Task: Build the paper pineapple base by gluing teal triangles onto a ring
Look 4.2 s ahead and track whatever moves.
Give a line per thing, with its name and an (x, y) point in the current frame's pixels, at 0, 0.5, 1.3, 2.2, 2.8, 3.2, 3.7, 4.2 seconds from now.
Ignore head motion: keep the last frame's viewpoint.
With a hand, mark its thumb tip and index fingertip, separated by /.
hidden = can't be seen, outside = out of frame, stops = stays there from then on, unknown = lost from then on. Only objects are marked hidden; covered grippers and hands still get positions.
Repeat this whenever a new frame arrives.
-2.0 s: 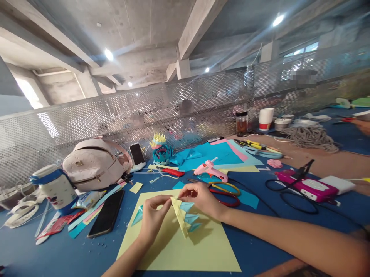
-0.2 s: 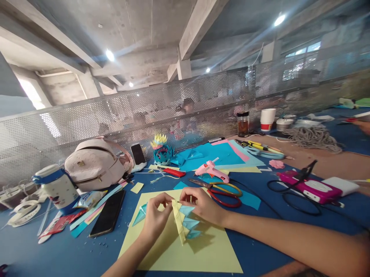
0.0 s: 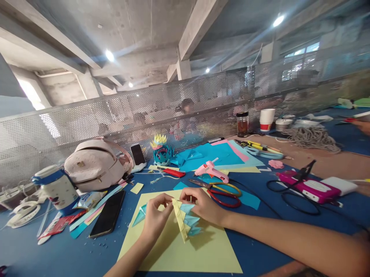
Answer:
yellow paper ring with teal spikes: (186, 219) (181, 218) (189, 212) (181, 198) (184, 211) (176, 211) (168, 207) (171, 215)
left hand: (174, 201)/(175, 205) (176, 202)/(173, 207) (177, 198)/(184, 199) (166, 189)/(168, 189) (177, 197)/(175, 201) (171, 194)/(173, 198) (166, 191)/(167, 197) (170, 193)/(171, 195)
right hand: (179, 203)/(183, 207) (182, 207)/(184, 209) (182, 207)/(180, 207) (184, 188)/(183, 182) (183, 192)/(184, 199) (190, 181)/(184, 184) (182, 191)/(176, 194) (179, 202)/(180, 208)

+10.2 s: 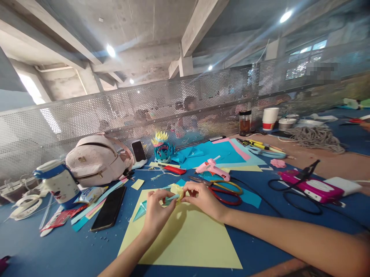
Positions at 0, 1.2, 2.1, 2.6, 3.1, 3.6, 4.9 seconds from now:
left hand: (174, 198)/(176, 200) (165, 186)/(169, 183) (181, 202)/(176, 191) (179, 195)/(176, 186) (178, 194)/(176, 188) (178, 198)/(177, 198) (181, 198)/(178, 195)
right hand: (177, 197)/(182, 198) (179, 198)/(181, 195) (178, 196)/(180, 194) (182, 191)/(181, 191) (180, 201)/(178, 197) (183, 202)/(183, 202) (180, 196)/(182, 200)

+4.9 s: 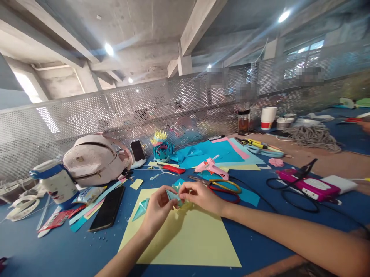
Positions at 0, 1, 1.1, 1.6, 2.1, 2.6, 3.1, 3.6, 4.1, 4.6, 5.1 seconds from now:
yellow paper ring with teal spikes: (176, 197) (181, 198) (181, 197) (181, 197) (167, 182) (164, 179) (171, 184) (173, 181) (169, 182) (170, 182) (159, 176)
folded teal paper triangle: hidden (178, 189) (179, 186) (180, 195) (184, 181) (181, 200) (180, 204) stops
pink hot glue gun: (210, 166) (210, 166) (210, 166) (210, 166) (210, 166) (210, 166) (210, 166) (210, 166) (210, 166) (213, 168) (202, 159)
left hand: (180, 197)/(177, 195) (177, 196)/(175, 190) (176, 197)/(176, 190) (175, 201)/(176, 205) (163, 192)/(167, 196) (159, 188)/(162, 191) (166, 194)/(168, 196) (167, 191)/(158, 173) (173, 194)/(171, 193) (172, 191)/(171, 192) (161, 186)/(160, 182)
right hand: (179, 195)/(181, 199) (180, 190)/(183, 191) (182, 185)/(185, 186) (184, 192)/(184, 193) (187, 177)/(187, 174) (185, 195)/(182, 193) (183, 187)/(181, 181) (183, 185)/(182, 184) (187, 185)/(183, 181) (219, 174)/(219, 173) (200, 163)/(200, 169)

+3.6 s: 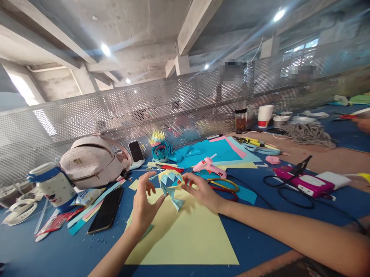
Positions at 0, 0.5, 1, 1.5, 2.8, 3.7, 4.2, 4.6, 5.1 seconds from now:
yellow paper ring with teal spikes: (171, 182) (166, 183) (167, 182) (157, 177) (165, 184) (160, 179) (156, 177) stops
pink hot glue gun: (208, 166) (208, 166) (210, 167) (199, 158) (192, 179) (193, 179) (200, 157) (209, 166) (211, 166)
left hand: (164, 191)/(155, 174) (170, 195)/(168, 194) (169, 191)/(168, 192) (158, 186)/(158, 182) (164, 191)/(166, 191) (162, 188)/(161, 185) (160, 187)/(159, 185) (158, 185)/(156, 183) (158, 184)/(157, 183)
right hand: (180, 185)/(180, 184) (184, 185)/(181, 181) (216, 173)/(217, 172) (197, 163)/(197, 169) (191, 184)/(192, 189) (194, 184)/(198, 185) (199, 163)/(199, 168) (209, 171)/(217, 174) (199, 169)/(197, 169)

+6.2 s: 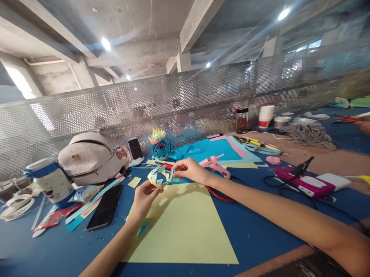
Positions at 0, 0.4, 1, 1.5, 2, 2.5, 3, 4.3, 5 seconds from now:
yellow paper ring with teal spikes: (158, 177) (160, 178) (160, 185) (161, 182) (162, 179) stops
folded teal paper triangle: (172, 174) (172, 174) (168, 186) (167, 189) (169, 182) (169, 179) (166, 179) stops
left hand: (163, 186)/(162, 183) (164, 187)/(163, 188) (166, 195)/(163, 195) (162, 193)/(161, 191) (161, 185)/(160, 185) (162, 184)/(162, 182) (161, 183)/(160, 184) (162, 183)/(161, 182) (164, 188)/(162, 182)
right hand: (171, 176)/(173, 175) (171, 173)/(171, 173) (171, 185)/(168, 184) (168, 188)/(166, 186) (167, 181)/(169, 185) (168, 179)/(171, 184) (167, 183)/(169, 183) (170, 189)/(167, 183) (172, 184)/(168, 181)

